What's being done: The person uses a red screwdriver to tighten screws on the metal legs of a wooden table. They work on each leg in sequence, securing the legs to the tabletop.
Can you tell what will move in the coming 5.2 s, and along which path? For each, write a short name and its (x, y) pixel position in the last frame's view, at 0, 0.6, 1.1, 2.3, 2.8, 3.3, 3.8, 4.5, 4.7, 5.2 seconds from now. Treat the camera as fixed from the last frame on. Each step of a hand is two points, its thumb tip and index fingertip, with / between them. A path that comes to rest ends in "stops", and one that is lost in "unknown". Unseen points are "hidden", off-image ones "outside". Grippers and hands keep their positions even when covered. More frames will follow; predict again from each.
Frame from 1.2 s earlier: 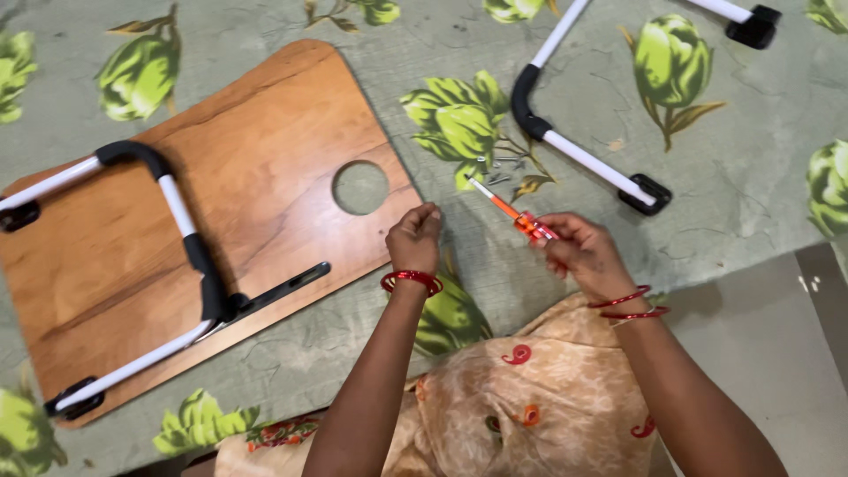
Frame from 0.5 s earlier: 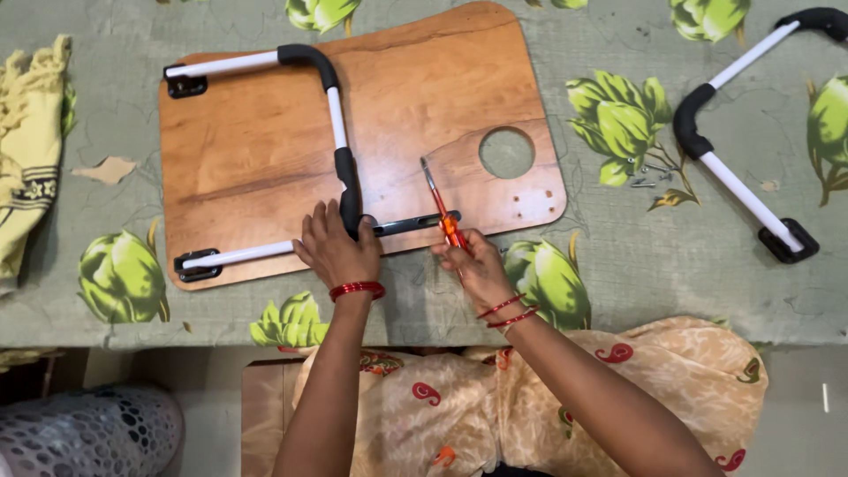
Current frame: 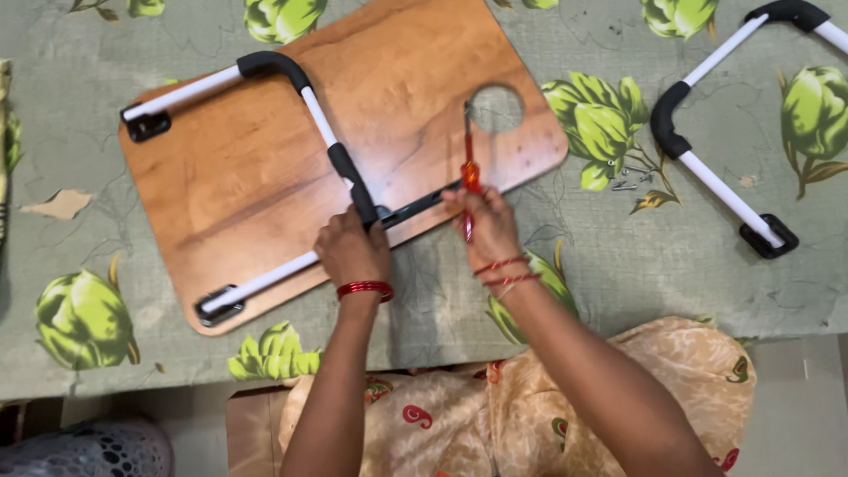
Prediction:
wooden folding table with attached metal leg: (342, 154) (361, 128) (361, 128) (381, 133) (394, 141) (386, 130) (389, 130) (379, 112) (374, 108) (370, 109)
red screwdriver: (470, 172) (549, 206) (613, 227) (486, 241) (477, 204) (510, 146) (518, 226) (500, 246) (491, 271) (482, 277)
left hand: (376, 227)/(356, 209) (496, 283)/(494, 276) (500, 258)/(504, 247) (410, 238)/(396, 216) (432, 252)/(423, 247) (464, 221)/(467, 209) (449, 285)/(445, 276) (429, 272)/(405, 247) (415, 264)/(390, 241) (411, 266)/(390, 239)
right hand: (463, 190)/(462, 187) (556, 232)/(547, 228) (617, 255)/(609, 246) (493, 264)/(485, 258) (473, 225)/(472, 220) (509, 165)/(508, 164) (534, 251)/(525, 245) (519, 259)/(510, 260) (508, 284)/(502, 279) (496, 290)/(495, 284)

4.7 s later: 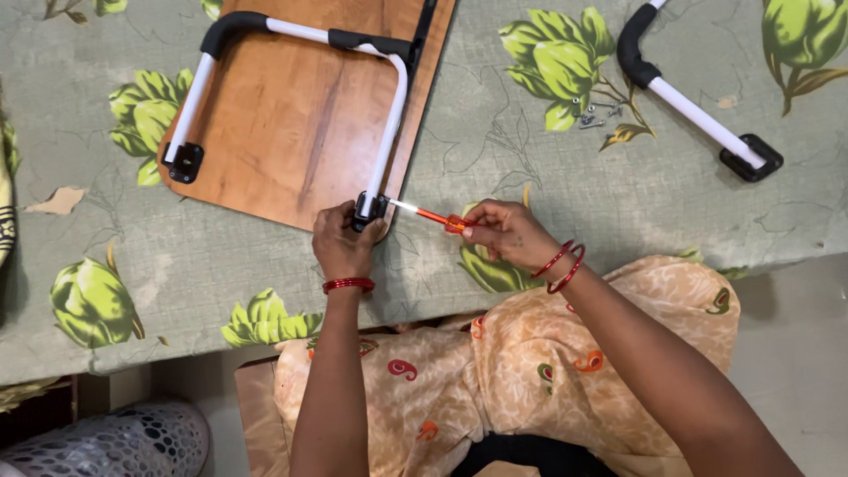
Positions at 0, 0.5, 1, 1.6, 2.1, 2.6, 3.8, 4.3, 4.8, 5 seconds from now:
wooden folding table with attached metal leg: (318, 74) (315, 77) (315, 78) (317, 80) (313, 84) (313, 84) (313, 79) (294, 79) stops
left hand: (378, 223)/(351, 203) (376, 225)/(352, 201) (376, 224)/(353, 198) (376, 225)/(355, 198) (376, 221)/(354, 195) (377, 222)/(351, 195) (381, 219)/(358, 205) (381, 207)/(355, 193) stops
right hand: (464, 232)/(462, 229) (455, 239)/(456, 234) (455, 242)/(459, 226) (455, 240)/(458, 224) (454, 239)/(457, 221) (455, 239)/(460, 227) (509, 184)/(488, 205) (485, 194)/(482, 207) (493, 199)/(478, 213) (489, 203)/(487, 202)

